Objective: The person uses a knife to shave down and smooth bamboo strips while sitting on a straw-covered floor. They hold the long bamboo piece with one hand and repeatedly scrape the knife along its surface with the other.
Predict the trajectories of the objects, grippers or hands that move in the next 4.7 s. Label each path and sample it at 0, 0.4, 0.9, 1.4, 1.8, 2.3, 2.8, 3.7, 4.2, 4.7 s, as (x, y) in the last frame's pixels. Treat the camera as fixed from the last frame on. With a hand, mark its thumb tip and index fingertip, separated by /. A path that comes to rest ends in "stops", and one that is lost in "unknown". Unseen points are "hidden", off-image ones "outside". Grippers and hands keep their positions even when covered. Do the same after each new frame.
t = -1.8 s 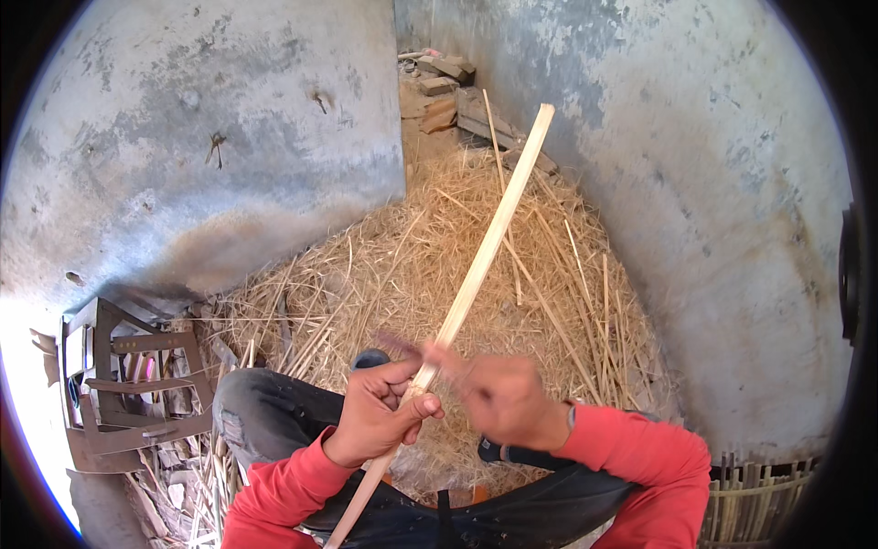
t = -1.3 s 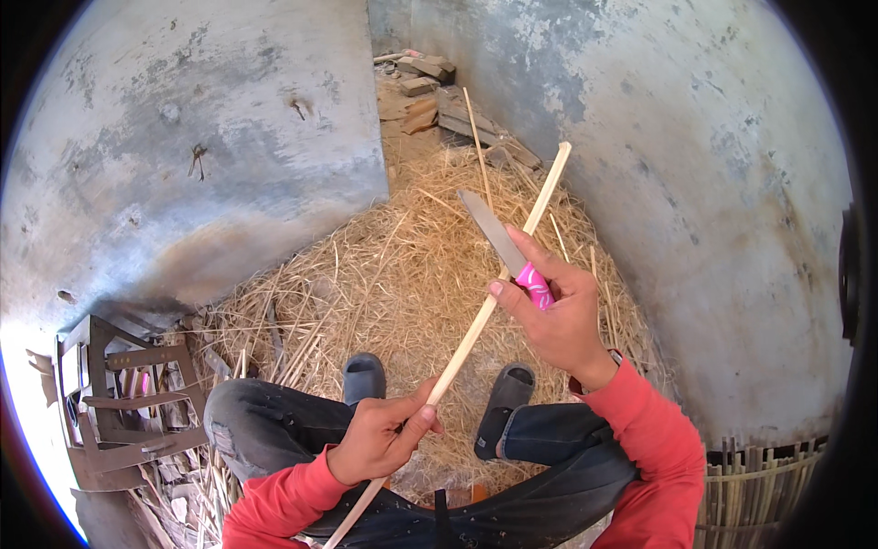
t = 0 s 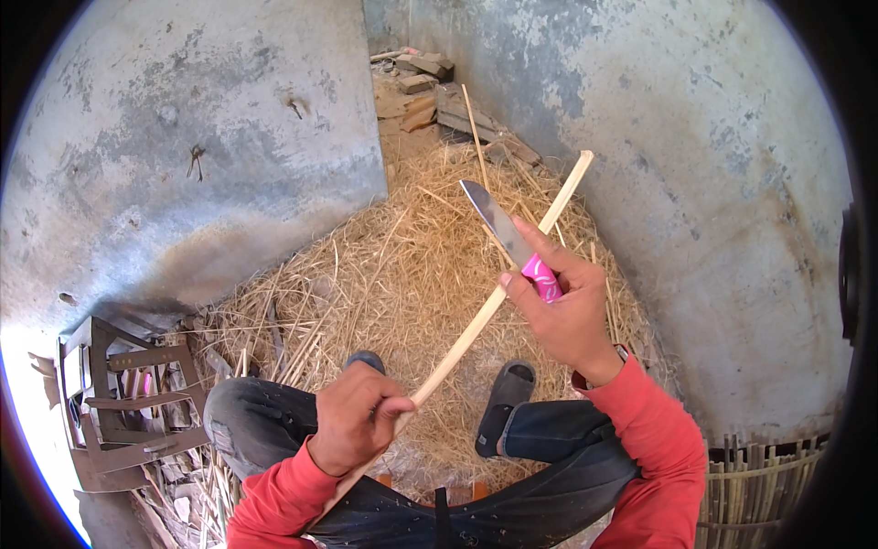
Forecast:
long pale bamboo strip: (465, 340) (470, 344) (483, 351) (499, 345) (474, 349) (453, 357) (426, 345) (454, 363) (432, 363) (432, 366)
knife with pink handle: (519, 250) (527, 249) (525, 236) (557, 221) (516, 259) (533, 242) (544, 250) (558, 242) (534, 220) (504, 265)
left hand: (414, 398)/(397, 400) (404, 394)/(389, 400) (356, 415)/(359, 412) (434, 408)/(428, 376) (457, 410)/(455, 380) (424, 397)/(448, 396) (404, 387)/(426, 381) (411, 401)/(441, 396) (400, 391)/(432, 374) (404, 397)/(430, 370)
right hand: (509, 282)/(514, 226) (518, 278)/(522, 222) (524, 270)/(529, 220) (543, 256)/(554, 209) (500, 291)/(511, 236) (519, 276)/(529, 226) (557, 273)/(543, 236) (568, 268)/(557, 227) (548, 257)/(537, 216) (521, 285)/(508, 263)

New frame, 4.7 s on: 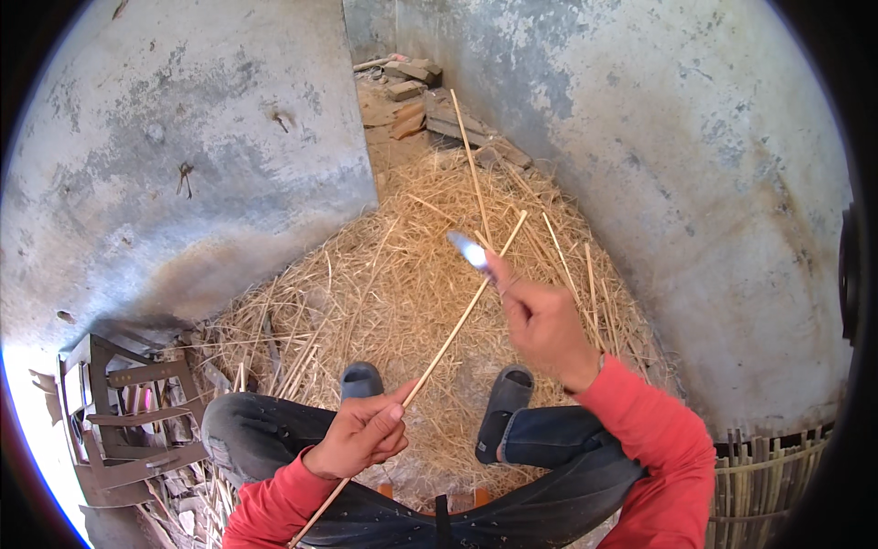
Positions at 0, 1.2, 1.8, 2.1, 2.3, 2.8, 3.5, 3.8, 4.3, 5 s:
long pale bamboo strip: (424, 379) (430, 370) (423, 366) (414, 365) (408, 364) (447, 377) (469, 352) (456, 357) (470, 337) (439, 345)
knife with pink handle: (492, 274) (523, 228) (525, 222) (502, 239) (431, 335) (546, 232) (623, 200) (520, 263) (614, 181) (510, 259)
left hand: (396, 411)/(422, 383) (395, 420)/(419, 387) (388, 414)/(412, 379) (381, 405)/(410, 377) (380, 397)/(410, 374) (406, 428)/(429, 393) (401, 427)/(410, 451) (397, 421)/(398, 448) (383, 419)/(372, 455) (379, 407)/(373, 442)
right hand: (511, 294)/(497, 272) (540, 245)/(530, 210) (501, 295)/(490, 289) (473, 329)/(453, 296) (460, 340)/(448, 293) (536, 252)/(548, 198) (620, 212)/(626, 176) (535, 283)/(523, 255) (607, 201)/(610, 165) (519, 276)/(510, 243)

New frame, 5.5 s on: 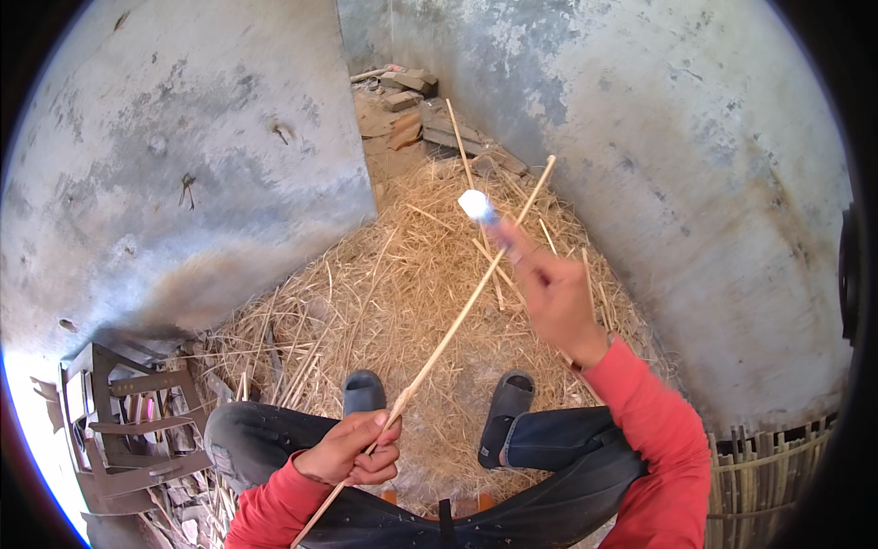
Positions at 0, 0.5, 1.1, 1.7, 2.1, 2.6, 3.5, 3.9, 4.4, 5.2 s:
long pale bamboo strip: (436, 353) (420, 351) (419, 351) (415, 340) (401, 336) (440, 348) (450, 349) (444, 340) (433, 345) (421, 336)
knife with pink handle: (503, 237) (456, 287) (423, 333) (433, 340) (436, 341) (477, 295) (536, 246) (490, 270) (473, 280) (453, 311)
left hand: (381, 411)/(378, 445) (377, 405)/(368, 439) (377, 398)/(371, 430) (386, 401)/(402, 425) (380, 398)/(395, 416) (403, 423)/(414, 437) (400, 428)/(414, 432) (393, 417)/(408, 427) (395, 417)/(412, 425) (386, 410)/(406, 420)
right hand: (517, 261)/(505, 237) (479, 307)/(466, 269) (439, 364)/(418, 326) (421, 382)/(422, 312) (446, 382)/(432, 320) (457, 336)/(470, 270) (546, 262)/(538, 230) (496, 290)/(487, 255) (483, 305)/(470, 259) (465, 329)/(453, 291)

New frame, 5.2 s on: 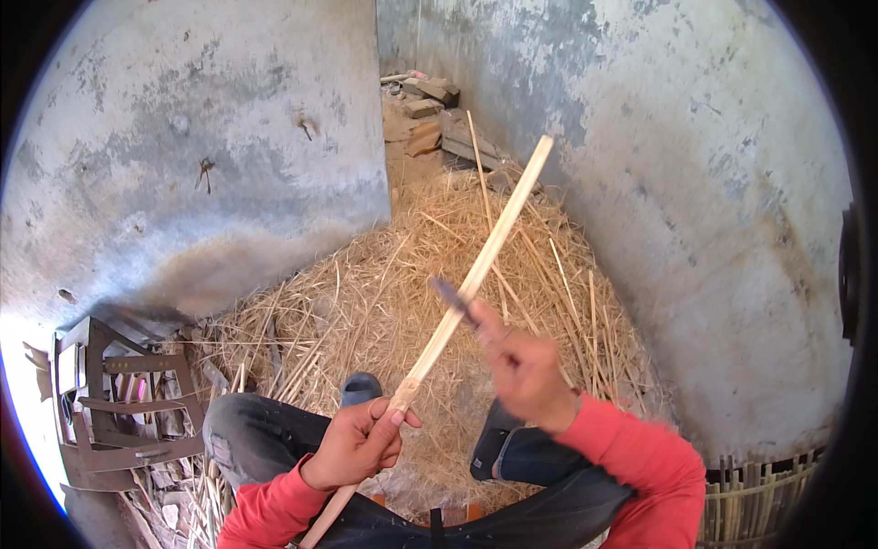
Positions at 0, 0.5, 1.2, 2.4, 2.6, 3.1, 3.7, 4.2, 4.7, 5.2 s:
long pale bamboo strip: (438, 343) (439, 331) (439, 347) (401, 340) (374, 323) (460, 349) (432, 348) stops
knife with pink handle: (475, 321) (479, 312) (429, 370) (443, 408) (476, 347) (538, 273) (430, 381) (428, 377) (454, 339) (430, 369)
left hand: (397, 413)/(415, 425) (395, 408)/(412, 421) (405, 409)/(424, 418) (381, 390)/(390, 382) (359, 387)/(374, 379) (407, 424)/(419, 419) (396, 412)/(410, 413) (400, 410)/(417, 415) (406, 415)/(422, 418) (407, 408)/(421, 412)
right hand: (484, 340)/(476, 302) (485, 332)/(479, 294) (450, 393)/(426, 358) (458, 432)/(425, 392) (478, 366)/(466, 323) (541, 289)/(541, 255) (446, 397)/(431, 377) (441, 393)/(426, 366) (463, 354)/(455, 317) (437, 389)/(427, 353)

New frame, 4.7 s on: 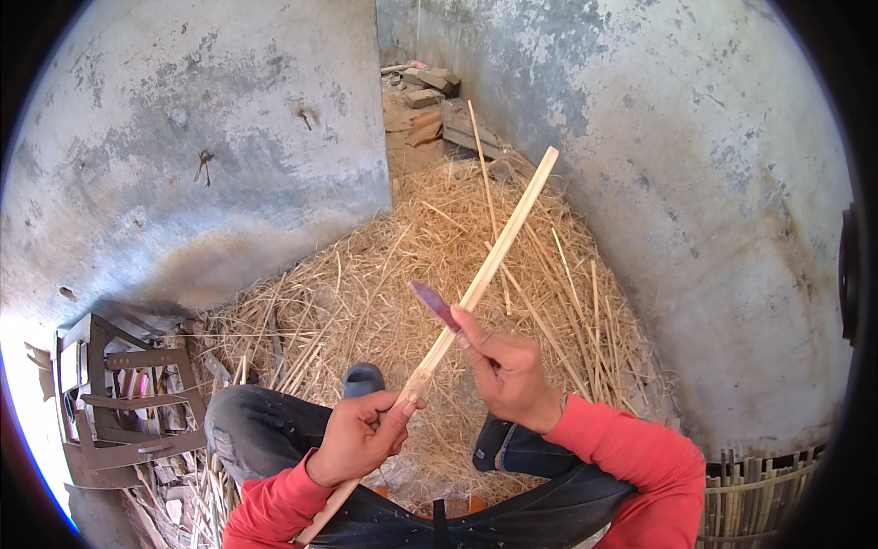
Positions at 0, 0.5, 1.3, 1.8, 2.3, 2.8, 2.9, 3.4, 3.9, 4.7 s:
long pale bamboo strip: (440, 347) (437, 343) (459, 338) (426, 334) (462, 342) (447, 343) (447, 343) (479, 364) (495, 380) (462, 367)
knife with pink handle: (457, 328) (433, 359) (445, 345) (487, 302) (538, 247) (433, 366) (446, 350) (554, 262) (627, 235) (596, 244)
left hand: (408, 406)/(424, 408) (409, 399)/(424, 403) (417, 403)/(425, 382) (399, 394)/(413, 388) (412, 410)/(427, 409) (407, 402)/(427, 405) (401, 400)/(426, 406) (415, 426)/(439, 434) (398, 461)/(403, 478) (409, 433)/(429, 401)
right hand: (467, 343)/(458, 306) (440, 379)/(430, 343) (452, 373)/(436, 319) (496, 317)/(489, 274) (549, 263)/(541, 228) (447, 381)/(424, 340) (458, 366)/(440, 325) (529, 287)/(551, 232) (603, 250)/(624, 211) (596, 255)/(595, 225)

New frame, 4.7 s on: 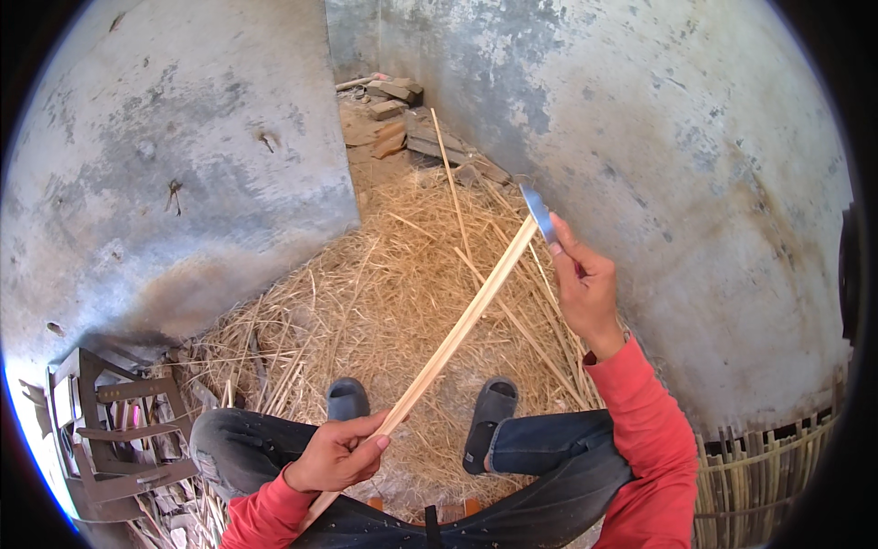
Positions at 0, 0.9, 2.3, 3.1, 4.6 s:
long pale bamboo strip: (429, 373) (433, 372) (411, 367) (409, 366) (420, 377)
knife with pink handle: (553, 239) (545, 233) (475, 268) (429, 337) (458, 313)
left hand: (384, 442)/(401, 409) (388, 435)/(405, 411) (379, 428)/(395, 407) (376, 425)/(393, 404) (387, 433)/(402, 410)
right hand: (554, 251)/(551, 220) (542, 257)/(536, 229) (490, 285)/(482, 248) (448, 341)/(427, 312) (436, 350)/(474, 261)

